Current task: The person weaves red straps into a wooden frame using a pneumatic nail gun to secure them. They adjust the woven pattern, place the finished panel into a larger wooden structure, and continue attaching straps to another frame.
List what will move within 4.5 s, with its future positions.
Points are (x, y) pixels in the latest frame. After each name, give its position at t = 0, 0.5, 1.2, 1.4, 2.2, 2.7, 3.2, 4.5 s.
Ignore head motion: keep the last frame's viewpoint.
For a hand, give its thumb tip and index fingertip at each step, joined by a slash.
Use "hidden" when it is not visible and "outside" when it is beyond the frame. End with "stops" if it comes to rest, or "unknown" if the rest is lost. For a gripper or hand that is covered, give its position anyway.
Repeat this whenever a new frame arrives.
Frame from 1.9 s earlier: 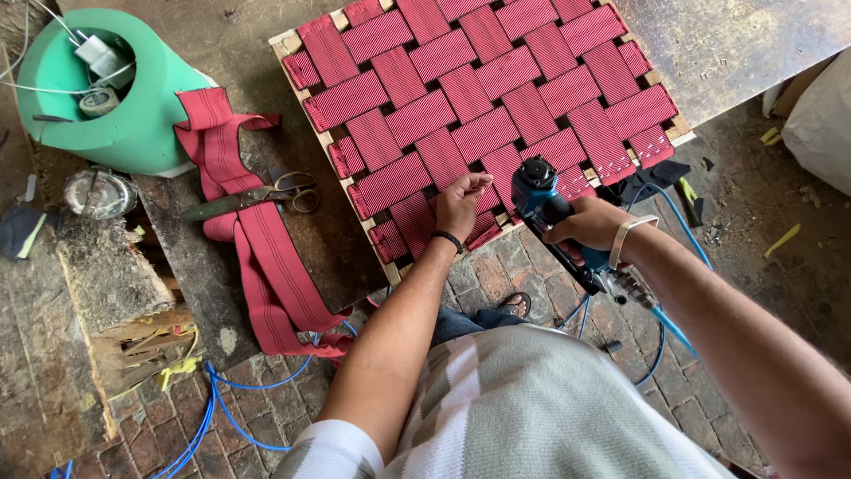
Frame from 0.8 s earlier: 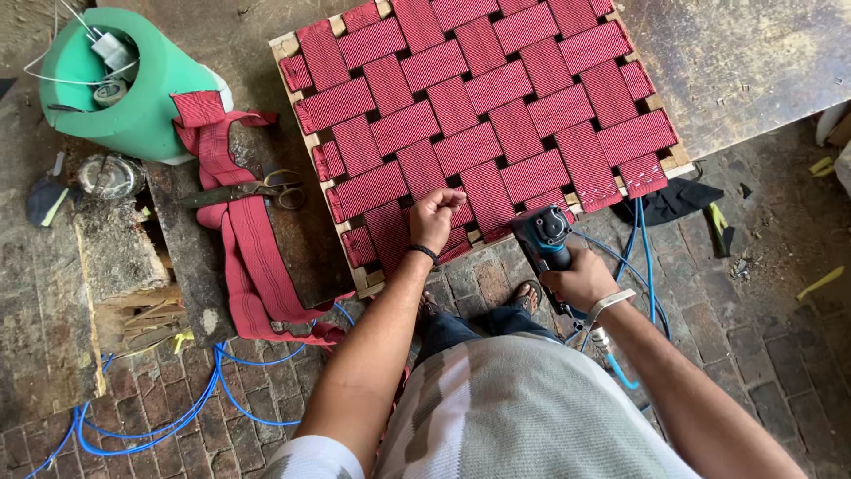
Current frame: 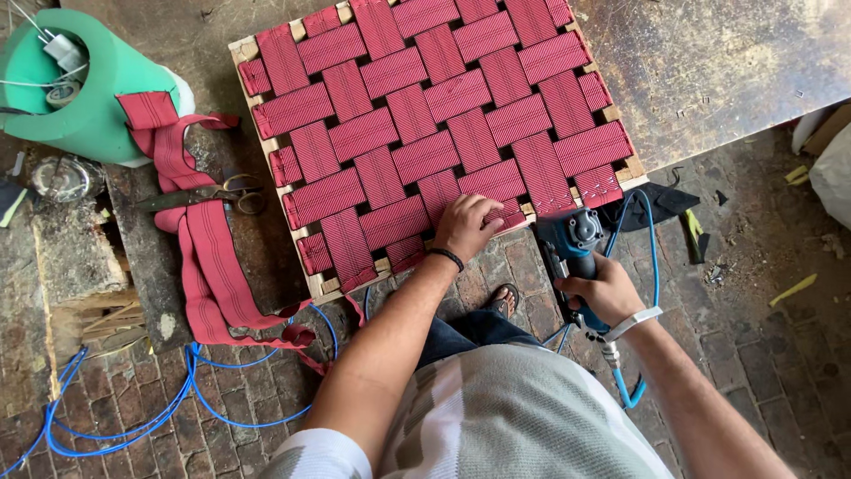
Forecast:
blue pneumatic nail gun: (574, 259) (558, 228) (565, 253) (549, 249) (531, 220) (551, 220) (633, 255) (603, 226)
left hand: (502, 223)/(497, 214) (503, 222)/(498, 211) (468, 208)/(474, 200) (467, 208)/(473, 201) (470, 204)/(480, 196) (452, 210)/(464, 196) (531, 234)/(535, 214) (515, 183)/(524, 179)
right hand: (560, 285)/(570, 277) (548, 251)/(557, 251) (550, 271)/(556, 264) (538, 272)/(547, 267) (528, 242)/(540, 249) (541, 240)/(555, 249) (610, 271)/(618, 268) (591, 247)/(602, 251)

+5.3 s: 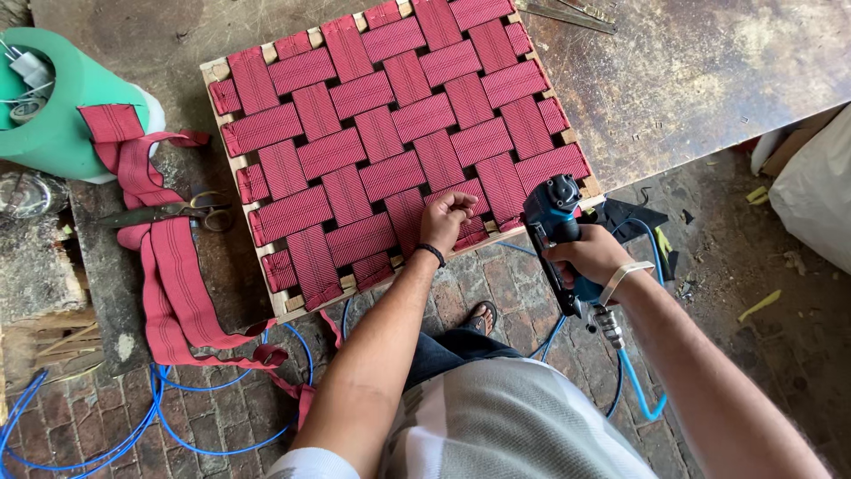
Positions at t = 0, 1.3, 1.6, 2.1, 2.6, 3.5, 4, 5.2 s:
blue pneumatic nail gun: (561, 237) (641, 275) (639, 265) (613, 236) (593, 245) (618, 231) (611, 232) (579, 108)
wooden panel with woven red straps: (399, 146) (407, 147) (404, 148) (394, 144) (404, 140) (402, 143) (399, 145) (383, 163)
left hand: (463, 208)/(474, 203) (552, 235)/(555, 214) (552, 213)/(546, 212) (535, 213)/(536, 204) (486, 207)/(483, 187) (482, 208)/(481, 192) (479, 212)/(478, 193) (426, 158)/(387, 136)
right hand: (545, 255)/(554, 258) (605, 296)/(614, 297) (601, 288)/(609, 289) (588, 264)/(594, 262) (574, 267)/(579, 263) (587, 255)/(595, 259) (579, 252)/(587, 249) (574, 142)/(580, 111)

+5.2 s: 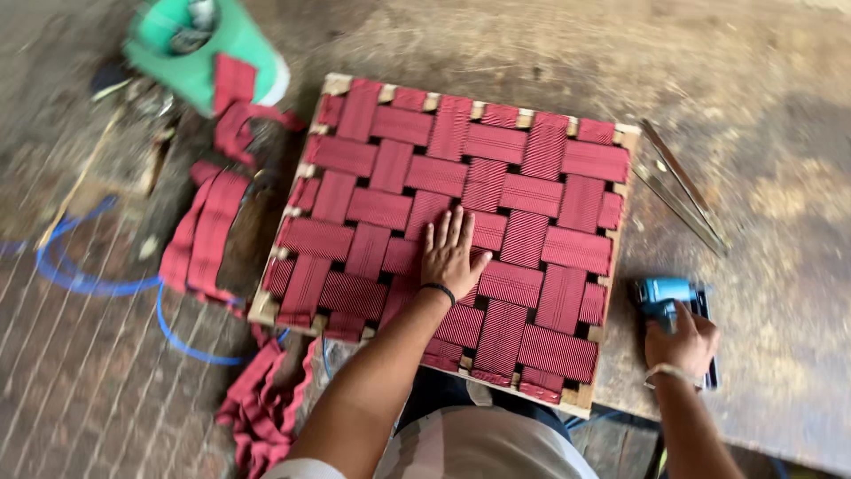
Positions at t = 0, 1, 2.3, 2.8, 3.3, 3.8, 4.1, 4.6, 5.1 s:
blue pneumatic nail gun: (672, 309) (660, 286) (660, 286) (660, 286) (660, 286) hidden hidden hidden hidden
wooden panel with woven red straps: (449, 233) (459, 213) (464, 210) (461, 228) (458, 234) (465, 222) (454, 226) (304, 338) outside
left hand: (490, 252)/(468, 211) (464, 328)/(432, 296) (465, 326)/(435, 292) (468, 333)/(436, 295) (469, 344)/(440, 298) (429, 352)/(374, 358) (457, 349)/(459, 348) (383, 444)/(386, 428) outside
right hand: (649, 320)/(677, 297) (458, 285)/(437, 224) (434, 281)/(459, 248) (435, 286)/(450, 243) (453, 254)/(461, 200) (431, 232)/(464, 221) (438, 233)/(466, 231) (303, 379)/(324, 354) outside/(174, 475)

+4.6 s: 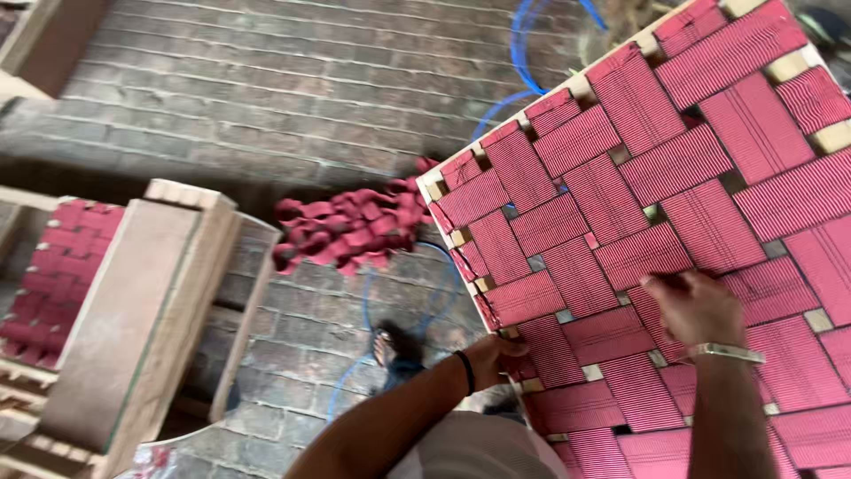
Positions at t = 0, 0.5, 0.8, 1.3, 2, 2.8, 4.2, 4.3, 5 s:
wooden panel with woven red straps: (672, 266) (486, 177) (428, 126) (290, 56) (119, 42) (83, 156) (146, 230) (141, 228) (131, 234)
left hand: (529, 347)/(532, 342) (430, 274)/(439, 268) (394, 227)/(399, 224) (289, 150)/(292, 149) (147, 101)/(154, 102) (100, 147)/(100, 161) (178, 148)/(186, 156) (168, 151)/(174, 160) (165, 123)/(169, 132)
right hand: (647, 279)/(663, 295) (469, 173)/(496, 152) (406, 122)/(428, 102) (247, 46)/(263, 42) (53, 2)/(56, 1) (14, 110)/(22, 114) (121, 92)/(128, 98) (117, 88)/(121, 94) (97, 84)/(101, 92)

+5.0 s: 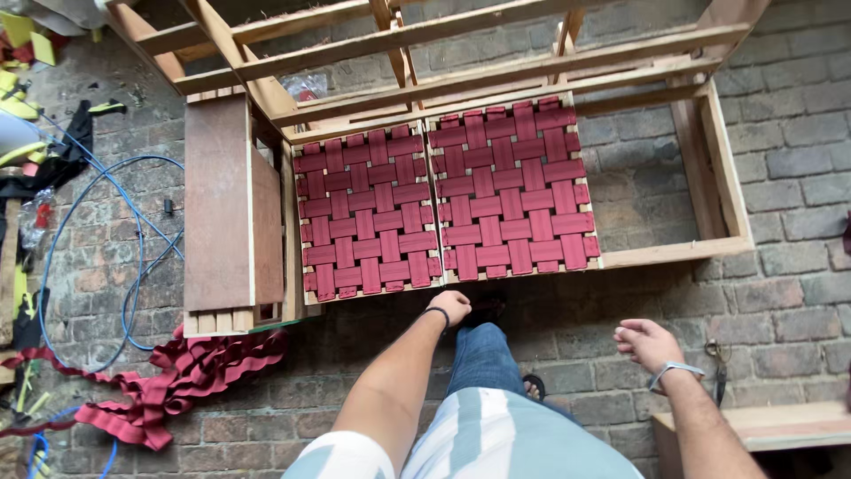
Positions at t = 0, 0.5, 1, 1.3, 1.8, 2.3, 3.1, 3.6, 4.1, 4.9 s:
wooden panel with woven red straps: (512, 188) (512, 188) (512, 188) (512, 188) (512, 188) (512, 188) (506, 172) (514, 158) (525, 151) (541, 173)
left hand: (469, 305)/(468, 300) (469, 348)/(464, 338) (416, 372)/(411, 366) (394, 348)/(391, 344) (401, 292)/(399, 286) (392, 183)/(389, 175) (410, 171)/(409, 163) (406, 220)/(407, 221) (440, 248)/(439, 258) (451, 283)/(457, 287)
right hand: (619, 328)/(620, 324) (636, 357)/(631, 354) (563, 332)/(559, 330) (530, 315)/(529, 313) (496, 273)/(495, 273) (412, 166)/(418, 166) (415, 155)/(421, 163) (446, 204)/(454, 204) (459, 236)/(472, 220) (470, 259)/(478, 241)

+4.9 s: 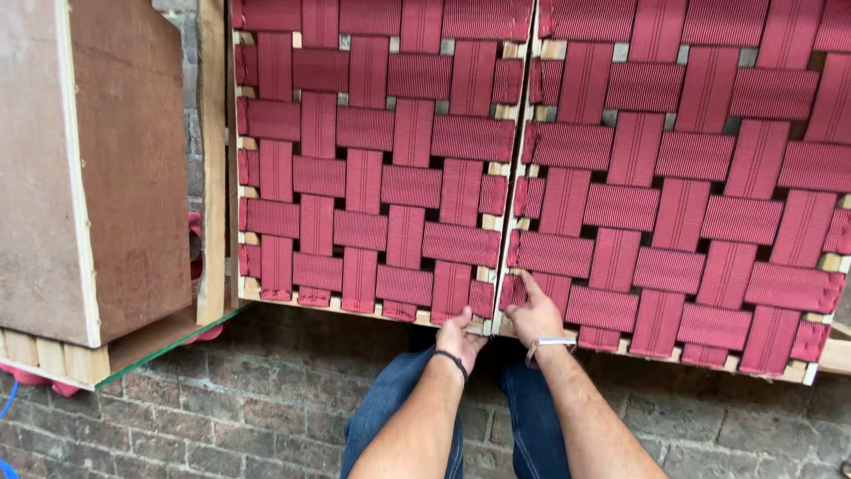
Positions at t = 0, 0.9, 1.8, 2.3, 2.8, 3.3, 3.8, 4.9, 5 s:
wooden panel with woven red straps: (685, 173) (616, 165) (616, 165) (616, 165) (616, 165) (616, 165) (616, 165) hidden hidden
left hand: (468, 310)/(476, 308) (377, 230)/(376, 220) (367, 237)/(365, 201) (313, 469)/(324, 448) outside outside (423, 448)/(441, 428) outside outside
right hand: (507, 310)/(525, 270) (427, 196)/(452, 167) (435, 199)/(452, 172) (570, 478)/(567, 463) outside outside outside outside outside

